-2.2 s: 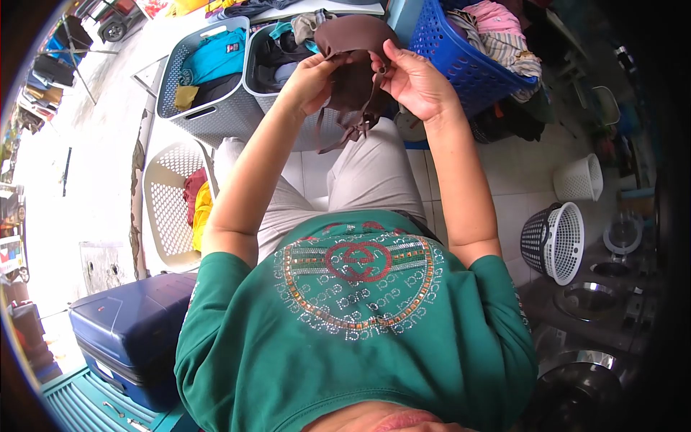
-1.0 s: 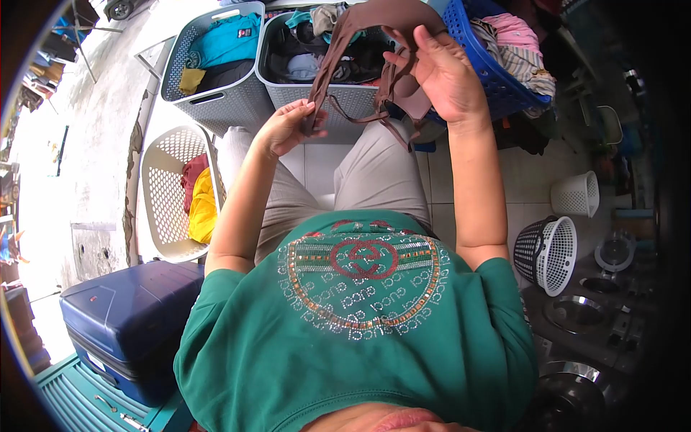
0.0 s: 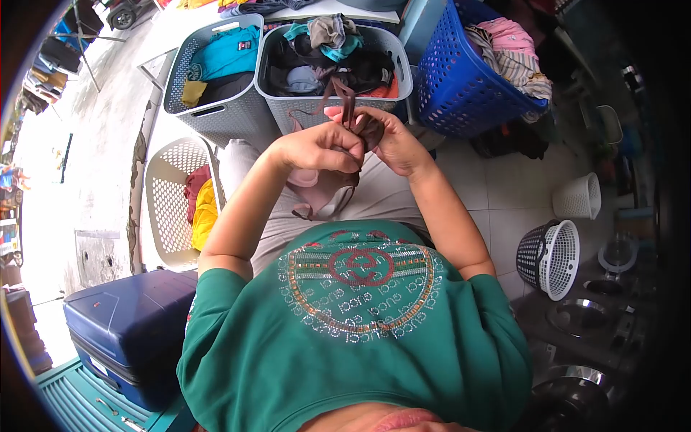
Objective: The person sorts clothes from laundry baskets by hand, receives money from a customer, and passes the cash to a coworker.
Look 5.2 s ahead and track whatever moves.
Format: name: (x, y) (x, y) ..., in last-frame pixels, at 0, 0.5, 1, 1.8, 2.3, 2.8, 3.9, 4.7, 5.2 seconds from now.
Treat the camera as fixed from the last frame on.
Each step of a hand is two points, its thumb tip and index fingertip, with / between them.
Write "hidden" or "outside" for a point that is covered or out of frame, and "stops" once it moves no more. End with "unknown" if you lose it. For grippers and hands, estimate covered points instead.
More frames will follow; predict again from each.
brown bra: (329, 178) (335, 182) (332, 172) (336, 155) (355, 177) (359, 197) (355, 201) (357, 200) (356, 206)
left hand: (354, 169)/(347, 169) (338, 163)/(329, 163) (326, 145)/(325, 145) (335, 113)/(339, 99) (322, 98)/(323, 97) (339, 144)/(349, 109) (348, 157)/(352, 124) (344, 160)/(341, 137) (354, 163)/(348, 133)
right hand: (364, 122)/(344, 117) (362, 137)/(349, 99) (374, 117)/(372, 107) (354, 116)/(344, 117) (391, 107)/(377, 111) (372, 140)/(369, 133) (372, 150)/(369, 143) (389, 126)/(388, 122) (367, 155)/(366, 154)

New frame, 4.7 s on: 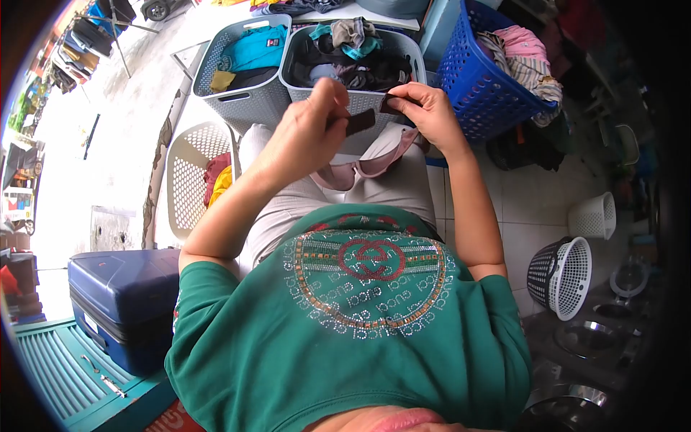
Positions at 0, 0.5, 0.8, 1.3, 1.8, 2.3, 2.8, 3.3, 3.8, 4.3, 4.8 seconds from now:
brown bra: (356, 164) (354, 169) (352, 165) (349, 166) (354, 164) (351, 168) (349, 174) (348, 166) (340, 159) (307, 112) (198, 176)
left hand: (344, 121)/(341, 100) (352, 125)/(348, 97) (352, 129)/(350, 105) (356, 127)/(353, 102) (360, 126)/(356, 110) (354, 126)/(351, 115) (359, 131)/(353, 109) (354, 128)/(338, 110) (340, 127)/(328, 100) (279, 112)/(285, 96) (183, 172)/(179, 167)
right hand: (390, 103)/(390, 100) (368, 125)/(369, 126) (370, 131)/(372, 129) (371, 129)/(375, 131) (370, 134)/(373, 136) (366, 133)/(370, 136) (379, 119)/(379, 131) (363, 126)/(362, 128) (365, 104)/(364, 108) (348, 48)/(334, 47) (423, 51)/(423, 47)

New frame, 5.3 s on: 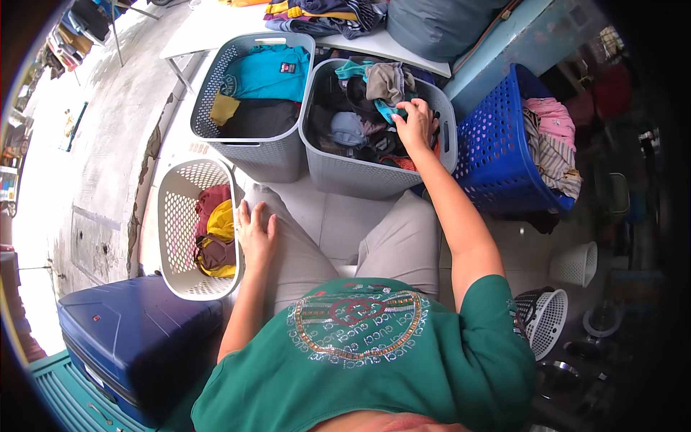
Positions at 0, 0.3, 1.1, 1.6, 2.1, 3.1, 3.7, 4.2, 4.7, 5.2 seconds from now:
teal shirt: (268, 73) (268, 73) (268, 73) (270, 69) (262, 55) (342, 228) (438, 189) (404, 181) (518, 118) (550, 117)
left hand: (273, 217)/(261, 203) (275, 210)/(268, 201) (291, 89)/(291, 75) (268, 82)/(265, 80) (260, 83)/(259, 79) (310, 191)/(311, 180) (366, 164)/(376, 160) (315, 149)/(326, 130) (324, 211)/(317, 181) (254, 208)/(241, 200)
right hand: (395, 119)/(401, 108) (386, 128)/(398, 107) (413, 132)/(420, 142) (410, 135)/(421, 142) (413, 134)/(423, 141) (359, 203)/(358, 190) (496, 161)/(484, 162) (493, 165)/(477, 171) (618, 120)/(606, 104) (572, 116)/(566, 114)

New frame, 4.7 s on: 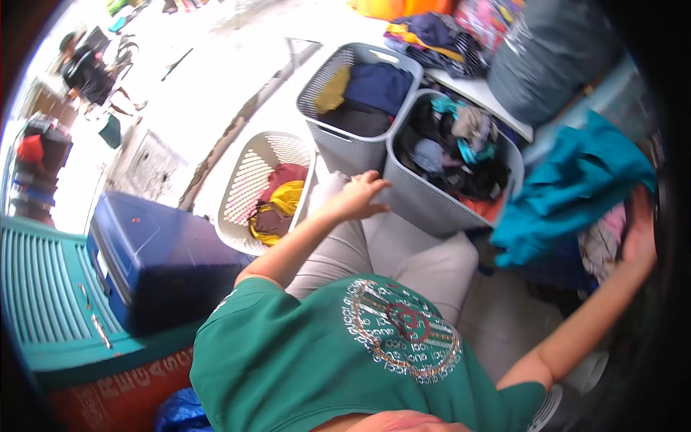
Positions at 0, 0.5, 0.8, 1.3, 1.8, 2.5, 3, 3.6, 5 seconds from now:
teal shirt: (572, 186) (605, 201) (595, 211) stops
pale yellow shirt: (333, 90) (333, 90) (333, 90) (333, 90) (333, 90) (333, 90) (338, 79) (348, 117) (425, 213)
left hand: (387, 211)/(390, 184) (327, 189)/(317, 180) (262, 210)/(239, 207) (290, 216)/(274, 213) (302, 229)/(299, 226) (311, 150)/(307, 142) (335, 102)/(328, 85) (328, 126)/(341, 115) (309, 169)/(338, 163)
right hand: (655, 204)/(649, 188) (624, 204)/(620, 202) (579, 205)/(567, 208) (580, 207)/(568, 209) (577, 210)/(566, 214) (575, 207)/(566, 213) (574, 203)/(567, 209) (573, 208)/(568, 213) (552, 192)/(544, 193)

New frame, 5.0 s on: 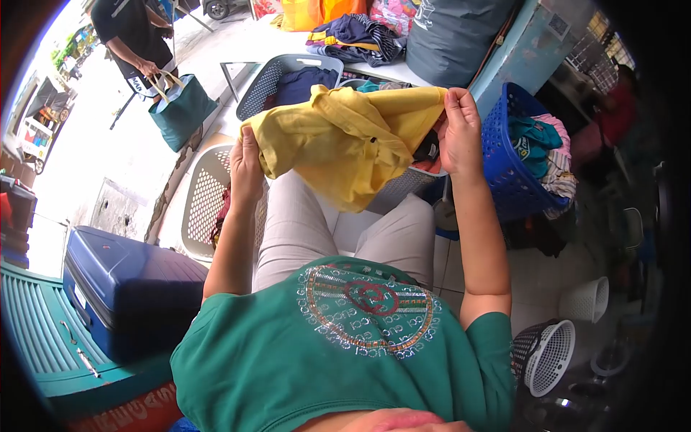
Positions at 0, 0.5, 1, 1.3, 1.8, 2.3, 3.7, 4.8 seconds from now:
pale yellow shirt: (345, 138) (352, 218) (353, 197) (358, 197) (370, 199) (363, 199) (300, 154) (526, 82)
left hand: (248, 129)/(271, 124) (350, 203)/(353, 162) (335, 159)/(345, 136) (346, 157)/(354, 143) (368, 171)/(371, 161) (360, 194)/(357, 185) (244, 76)/(253, 69) (288, 200)/(280, 175)
right hand: (450, 92)/(443, 95) (339, 182)/(346, 178) (363, 154)/(368, 154) (376, 149)/(381, 152) (394, 150)/(400, 154) (384, 150)/(390, 153) (350, 211)/(351, 208) (576, 100)/(585, 95)

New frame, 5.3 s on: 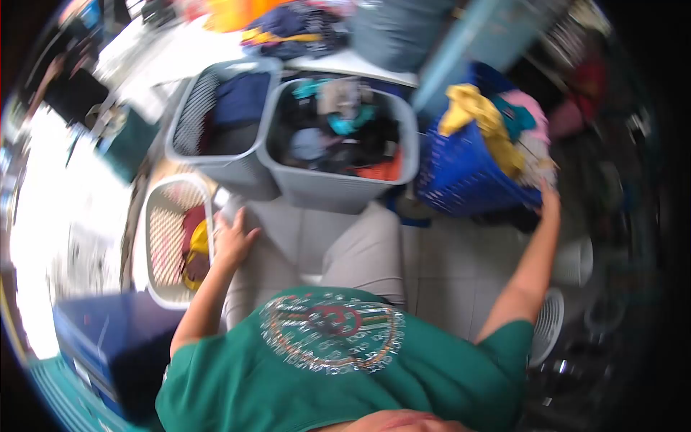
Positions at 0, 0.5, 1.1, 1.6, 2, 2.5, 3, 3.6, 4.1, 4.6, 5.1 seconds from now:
striped garment: (537, 164) (524, 141) (509, 163) (509, 163) (509, 163) hidden hidden hidden hidden hidden hidden
blue laundry basket: (480, 157) (480, 157) (496, 163) (504, 203) (518, 251) (464, 312) (436, 303) (436, 303) (436, 303) (436, 303) hidden
cream perforated laundry basket: (178, 240) (178, 240) (178, 240) (178, 240) (178, 240) (178, 240) (178, 240) (181, 246) (195, 273) (190, 279) (195, 281)
left hand: (256, 231)/(239, 207) (257, 221)/(246, 206) (258, 219)/(248, 204) (409, 187)/(407, 175) (485, 213)/(476, 191) (451, 309)/(439, 290) (372, 206)/(371, 193) (223, 300)/(214, 288) (230, 337)/(226, 333) (222, 279)/(215, 273) (240, 311)/(241, 308)
right hand: (542, 174)/(544, 184) (520, 133)/(518, 132) (522, 183)/(518, 182) (524, 230)/(523, 226) (517, 305)/(524, 293) (459, 371)/(464, 361) (480, 321)/(498, 319) (371, 214)/(387, 198) (369, 210)/(377, 203) (370, 210)/(378, 205) (359, 220)/(363, 214)

